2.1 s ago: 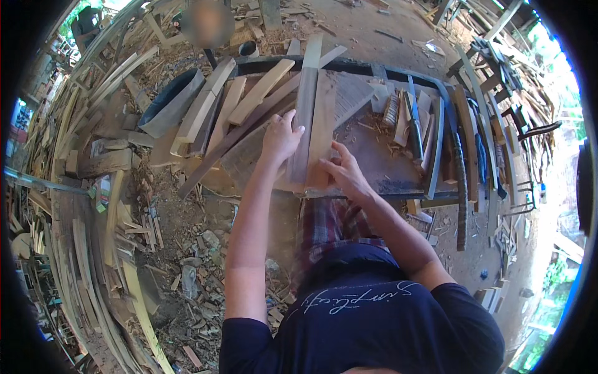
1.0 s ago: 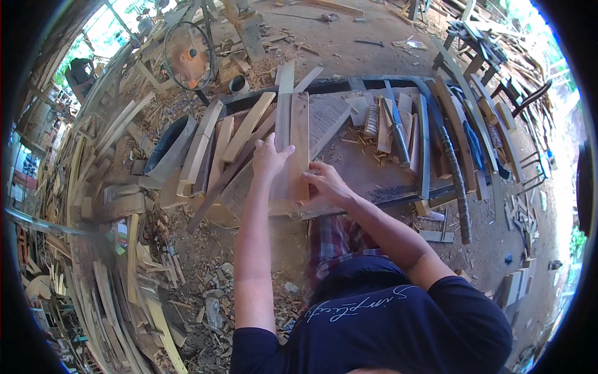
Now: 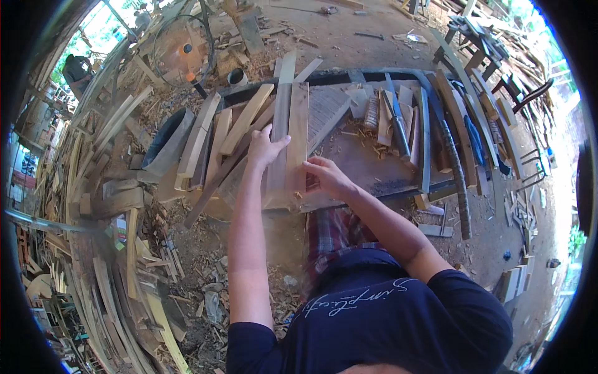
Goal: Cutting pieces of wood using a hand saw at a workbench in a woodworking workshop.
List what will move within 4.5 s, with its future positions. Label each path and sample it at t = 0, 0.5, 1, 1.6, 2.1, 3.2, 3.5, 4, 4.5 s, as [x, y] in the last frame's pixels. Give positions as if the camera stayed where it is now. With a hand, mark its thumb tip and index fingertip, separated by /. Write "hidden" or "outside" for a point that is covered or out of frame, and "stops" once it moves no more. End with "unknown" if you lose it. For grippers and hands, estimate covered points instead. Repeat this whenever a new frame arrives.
dark brown wooden slat: [279, 138] [280, 142] [283, 139] [269, 141] [315, 130] [353, 185] [362, 185] [366, 178] [346, 150]
short thin pale wood strip: [287, 77] [285, 80] [286, 78] [273, 110] [308, 97] [473, 119] stops
long thin yellow wood strip: [475, 101] [475, 101] [475, 101] [475, 101] [475, 101] [482, 126] [487, 125] [489, 78] [405, 66]
left hand: [288, 138]/[267, 125] [290, 108]/[268, 108] [286, 107]/[275, 109] [264, 108]/[276, 100] [304, 108]/[309, 108] [355, 140]/[354, 140] [367, 142]/[363, 141] [368, 143]/[368, 142] [343, 115]/[345, 119]
right hand: [304, 162]/[300, 167] [312, 166]/[307, 172] [305, 164]/[299, 171] [311, 157]/[311, 154] [328, 178]/[328, 157] [495, 182]/[498, 187] [497, 187]/[497, 188] [507, 181]/[511, 170] [448, 176]/[439, 165]

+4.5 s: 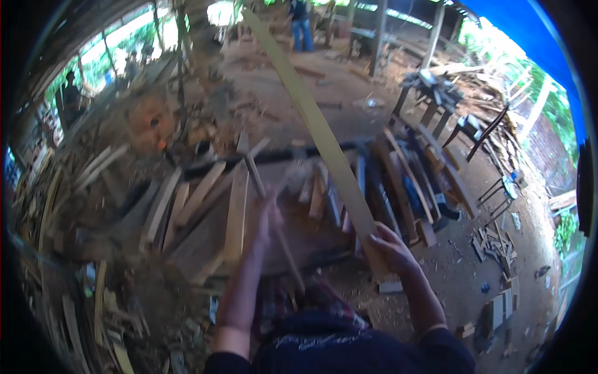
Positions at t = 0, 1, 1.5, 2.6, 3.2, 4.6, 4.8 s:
dark brown wooden slat: [274, 223] [214, 198] [188, 195] [201, 154] [106, 245] [114, 342] [146, 324]
long thin yellow wood strip: [322, 140] [223, 160] [194, 179] [250, 128] [154, 228] [164, 310] [184, 296]
left hand: [269, 192]/[274, 195] [207, 156]/[208, 154] [170, 162]/[179, 160] [206, 115]/[201, 113] [74, 209]/[74, 211] [106, 324]/[101, 326] [157, 332]/[146, 325]
right hand: [371, 236]/[364, 226] [304, 272]/[296, 255] [315, 279]/[310, 268] [328, 249]/[323, 241] [287, 251]/[285, 240] [208, 301]/[187, 285] [203, 278]/[179, 273]

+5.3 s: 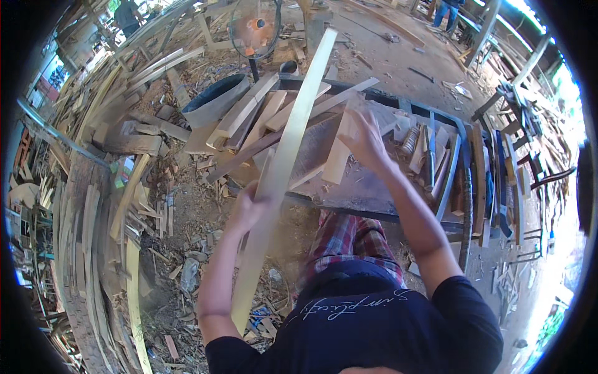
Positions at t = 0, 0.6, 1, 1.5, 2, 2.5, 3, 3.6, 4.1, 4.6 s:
dark brown wooden slat: [259, 192] [289, 167] [300, 146] [305, 162] [309, 159] [316, 160] [324, 145] [323, 151] stops
long thin yellow wood strip: [281, 164] [313, 145] [312, 149] [315, 148] [315, 147] [321, 148] [326, 142] [323, 151] [321, 151] [320, 159]
left hand: [273, 198]/[270, 191] [298, 174]/[290, 153] [312, 156]/[293, 132] [317, 137]/[306, 128] [299, 191]/[287, 171] [303, 199]/[294, 171] [313, 177]/[305, 151] [318, 148]/[316, 134] [319, 150]/[316, 135] [324, 147]/[320, 133]
right hand: [341, 137]/[347, 109] [330, 169]/[331, 170] [331, 166]/[333, 165] [296, 201]/[285, 201] [293, 203]/[287, 202] [299, 208]/[293, 202] [353, 181]/[348, 177] [338, 174]/[355, 154] [339, 173]/[353, 153] [345, 173]/[343, 169]

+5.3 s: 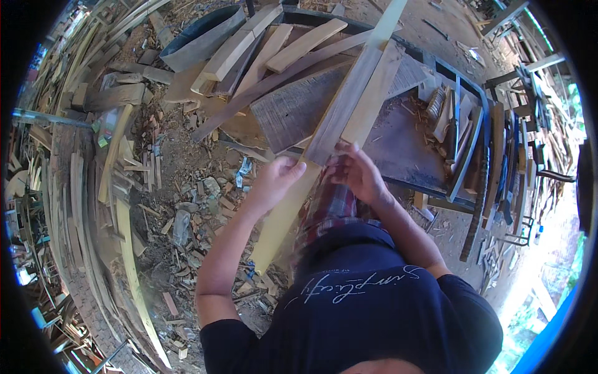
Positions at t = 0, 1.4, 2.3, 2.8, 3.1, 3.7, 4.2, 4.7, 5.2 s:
long thin yellow wood strip: [338, 114] [340, 106] [343, 101] [343, 102] [344, 100] [343, 102] [343, 98] stops
left hand: [302, 164]/[300, 167] [308, 145]/[308, 149] [301, 136]/[293, 137] [339, 130]/[345, 102] [339, 133]/[343, 100] [340, 134]/[344, 101] [338, 136]/[345, 103] [339, 129]/[348, 97] [340, 127]/[352, 84]
right hand: [354, 145]/[336, 148] [354, 143]/[362, 125] [365, 135]/[348, 138] [366, 137]/[345, 137] [364, 138]/[344, 140] [365, 134]/[359, 123] [360, 93]/[363, 70] [355, 97]/[356, 75] [355, 93]/[358, 69]

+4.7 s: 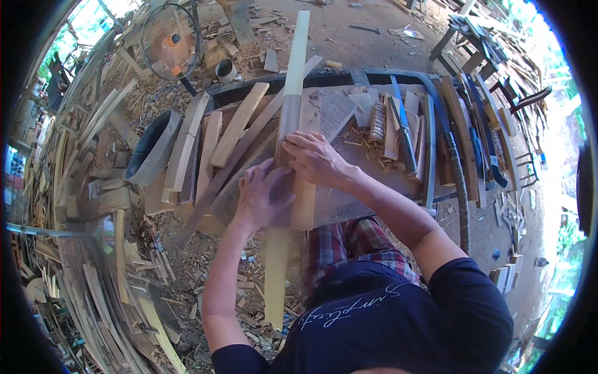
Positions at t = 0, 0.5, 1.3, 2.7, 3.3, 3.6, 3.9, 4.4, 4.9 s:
dark brown wooden slat: [286, 159] [285, 159] [285, 157] [291, 161] [295, 157] [287, 158] [285, 155] [267, 157] [263, 158]
light brown wooden plank: [306, 164] [305, 164] [305, 163] [307, 168] [310, 170] [304, 168] [305, 159] [405, 128] hidden
long thin yellow wood strip: [285, 164] [284, 163] [284, 164] [292, 179] [294, 174] [287, 169] [284, 163] [268, 145] [266, 145]
left hand: [291, 198]/[287, 166] [292, 195]/[286, 152] [289, 183]/[283, 149] [275, 198]/[270, 190] [291, 169]/[274, 162] [285, 171]/[266, 160] [283, 176]/[269, 169] [268, 174]/[266, 172] [268, 172]/[265, 165]
right hand: [292, 163]/[286, 142] [292, 158]/[285, 134] [287, 168]/[282, 134] [291, 168]/[284, 135] [293, 165]/[286, 133] [294, 166]/[288, 136] [308, 195]/[307, 188] [401, 170]/[399, 168] [495, 160]/[497, 155]

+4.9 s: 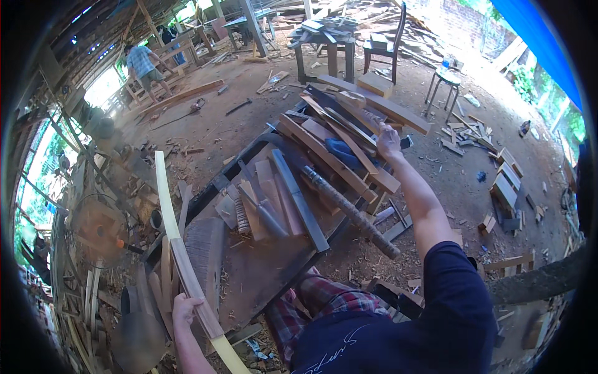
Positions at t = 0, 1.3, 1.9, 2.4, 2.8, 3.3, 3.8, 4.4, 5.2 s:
dark brown wooden slat: [193, 290] [142, 296] [201, 324] [199, 299] [193, 285] [197, 282] [200, 287] [194, 290] [193, 292]
long thin yellow wood strip: [190, 280] [138, 300] [195, 336] [197, 313] [194, 286] [197, 287] [199, 289] [196, 283] [195, 284]
left hand: [200, 299]/[197, 295] [147, 292]/[141, 289] [211, 310]/[184, 304] [214, 287]/[192, 276] [205, 280]/[188, 275] [208, 278]/[194, 276] [210, 259]/[197, 256] [208, 259]/[191, 255] [206, 260]/[190, 256]
right hand: [381, 133]/[380, 127] [163, 281]/[163, 272] [220, 291]/[216, 285] [205, 268]/[199, 263] [209, 258]/[191, 251] [209, 253]/[194, 240] [212, 256]/[204, 246] [322, 205]/[320, 199] [302, 198]/[309, 187]

